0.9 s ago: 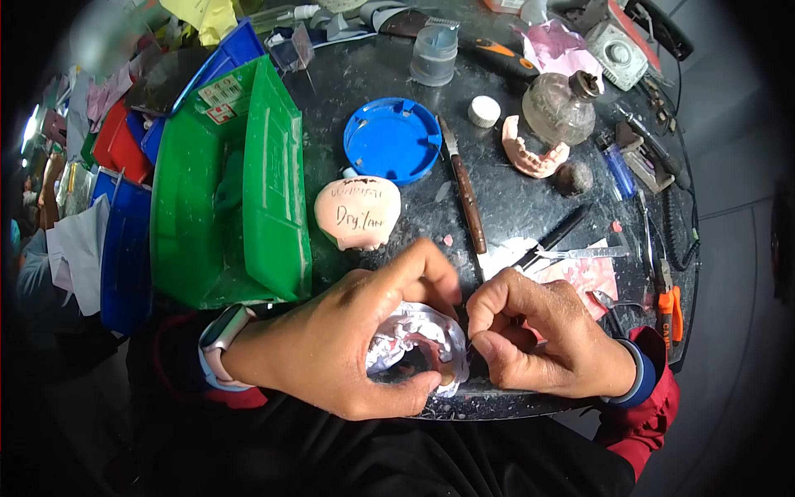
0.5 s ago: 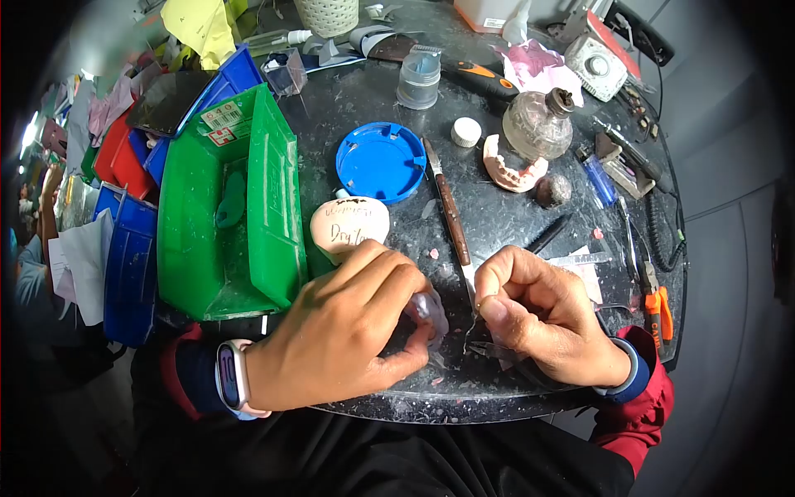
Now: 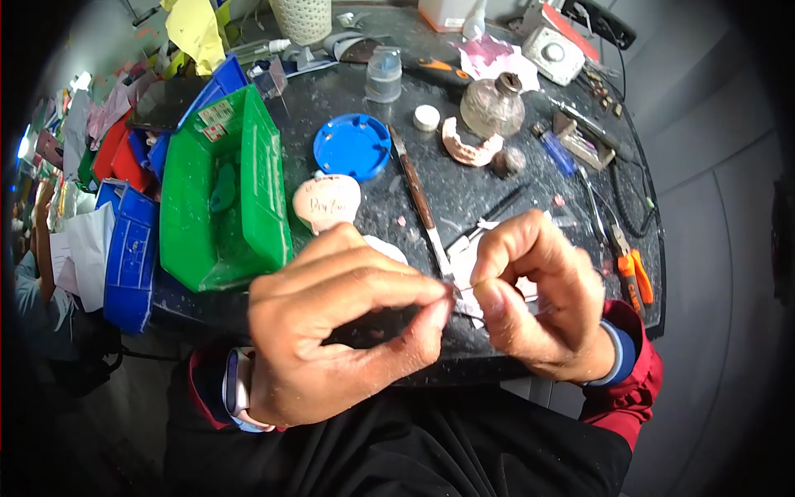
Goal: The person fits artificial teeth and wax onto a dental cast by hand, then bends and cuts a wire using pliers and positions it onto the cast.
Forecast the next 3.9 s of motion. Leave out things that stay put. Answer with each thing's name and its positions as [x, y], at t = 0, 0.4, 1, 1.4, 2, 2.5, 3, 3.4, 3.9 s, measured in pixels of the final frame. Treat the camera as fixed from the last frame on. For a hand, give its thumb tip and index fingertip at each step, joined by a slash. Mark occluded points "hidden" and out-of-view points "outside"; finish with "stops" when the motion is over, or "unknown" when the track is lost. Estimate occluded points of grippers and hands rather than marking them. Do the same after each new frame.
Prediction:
small bent metal wire: [461, 291] [447, 378] [478, 469] outside [479, 496] outside [482, 492] [499, 484] [496, 490]
steel pliers with dark handles: [478, 312] [478, 312] [540, 386] [509, 466] [501, 463] [501, 454] [515, 438] [520, 442] [520, 455]
left hand: [426, 308]/[426, 295] [419, 402]/[416, 385] [442, 487]/[442, 479] outside outside outside outside outside outside
right hand: [478, 303]/[479, 277] [545, 312]/[562, 298] [506, 392]/[543, 371] [479, 471]/[493, 422] [481, 471]/[505, 424] [475, 462]/[507, 419] [467, 417]/[512, 403] [467, 437]/[513, 411] [470, 437]/[519, 416]

